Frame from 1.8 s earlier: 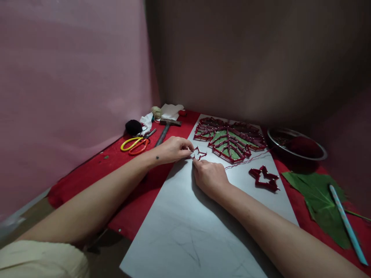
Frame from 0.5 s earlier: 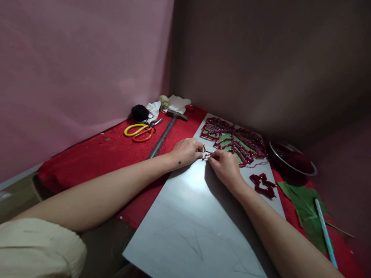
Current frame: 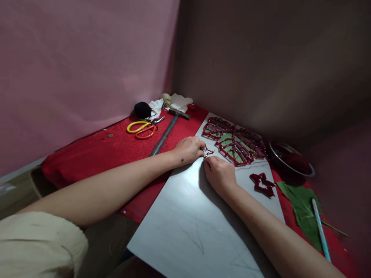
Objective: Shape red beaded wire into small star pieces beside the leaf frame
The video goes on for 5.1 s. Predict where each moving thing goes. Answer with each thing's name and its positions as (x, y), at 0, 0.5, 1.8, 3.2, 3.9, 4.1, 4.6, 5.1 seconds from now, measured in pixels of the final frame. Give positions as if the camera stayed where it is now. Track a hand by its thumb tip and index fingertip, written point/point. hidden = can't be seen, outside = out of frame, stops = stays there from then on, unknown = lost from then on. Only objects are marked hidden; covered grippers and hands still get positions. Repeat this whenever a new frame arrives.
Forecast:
left hand: (204, 153)/(204, 152) (205, 153)/(208, 150) (202, 152)/(204, 147) (201, 161)/(206, 161) (198, 168)/(204, 162) (199, 168)/(205, 159) (197, 167)/(204, 161) (203, 161)/(209, 157)
right hand: (207, 161)/(205, 162) (211, 166)/(206, 161) (210, 150)/(209, 151) (215, 162)/(207, 159) stops

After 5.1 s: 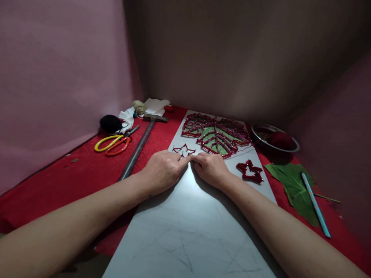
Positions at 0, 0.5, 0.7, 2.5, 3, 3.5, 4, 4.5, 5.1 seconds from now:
left hand: (182, 165)/(190, 159) (180, 157)/(190, 146) (181, 153)/(186, 144) (187, 157)/(185, 161) (189, 157)/(189, 159) (189, 157)/(188, 160) (171, 152)/(182, 133) (169, 151)/(176, 145) (169, 151)/(177, 146)
right hand: (197, 163)/(190, 161) (198, 162)/(189, 161) (197, 162)/(189, 161) (195, 151)/(195, 152) (199, 156)/(196, 154) stops

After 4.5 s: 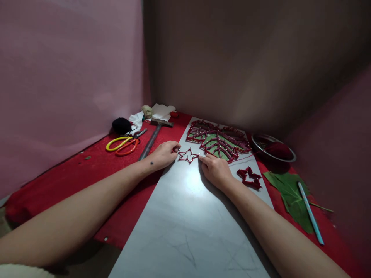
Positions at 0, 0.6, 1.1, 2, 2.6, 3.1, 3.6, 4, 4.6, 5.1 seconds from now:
left hand: (174, 154)/(181, 149) (175, 154)/(182, 150) (174, 155)/(183, 148) (189, 160)/(194, 158) (191, 161)/(194, 160) (188, 163)/(192, 162) (187, 163)/(192, 160) (185, 167)/(189, 157) (186, 167)/(187, 157) (184, 164)/(186, 161)
right hand: (204, 162)/(198, 161) (204, 162)/(199, 161) (204, 162)/(199, 161) (205, 161)/(199, 159) (207, 149)/(205, 152) unknown

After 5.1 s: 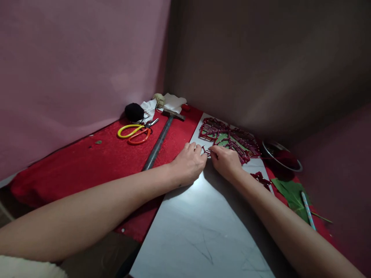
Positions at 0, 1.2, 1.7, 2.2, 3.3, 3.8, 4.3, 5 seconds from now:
dark red craft string: (206, 152) (208, 154) (209, 153) (202, 151) (205, 151) (207, 151) (196, 148) (198, 152)
left hand: (200, 162)/(201, 158) (207, 158)/(205, 156) (206, 159)/(205, 156) (204, 158)/(204, 157) (206, 157)/(203, 149) (206, 157)/(204, 150) (197, 151)/(198, 151) (191, 147)/(198, 143)
right hand: (213, 153)/(209, 150) (221, 153)/(216, 152) (221, 147)/(218, 149) (204, 140)/(202, 141) (211, 152)/(206, 153) (215, 147)/(209, 146) unknown

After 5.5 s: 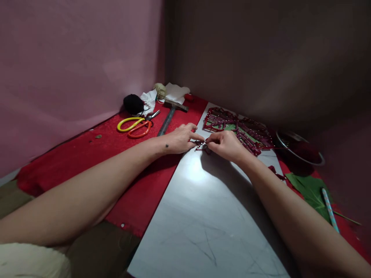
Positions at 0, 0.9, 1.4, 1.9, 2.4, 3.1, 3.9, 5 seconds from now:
dark red craft string: (201, 144) (200, 143) (204, 145) (192, 151) (201, 144) (199, 145) (196, 142) (201, 147)
left hand: (197, 144)/(204, 142) (184, 124)/(194, 124) (185, 130)/(190, 132) (180, 132)/(181, 132) (182, 132)/(187, 131) (184, 142)/(197, 143) (177, 141)/(189, 142) (181, 142)/(198, 143)
right hand: (211, 143)/(206, 145) (201, 137)/(202, 136) (195, 133)/(195, 129) (185, 139)/(186, 138) (205, 137)/(202, 137) (207, 144)/(202, 147) (194, 149)/(194, 148) (207, 147)/(201, 149)

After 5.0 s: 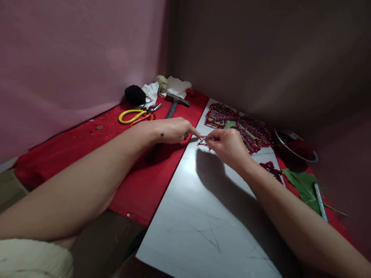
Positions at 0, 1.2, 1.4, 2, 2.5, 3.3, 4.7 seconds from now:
right hand: (210, 141)/(204, 143) (207, 147)/(203, 146) (207, 147)/(202, 147) (206, 138)/(201, 140) (204, 147)/(202, 146) (208, 140)/(206, 140) (203, 154)/(199, 153)

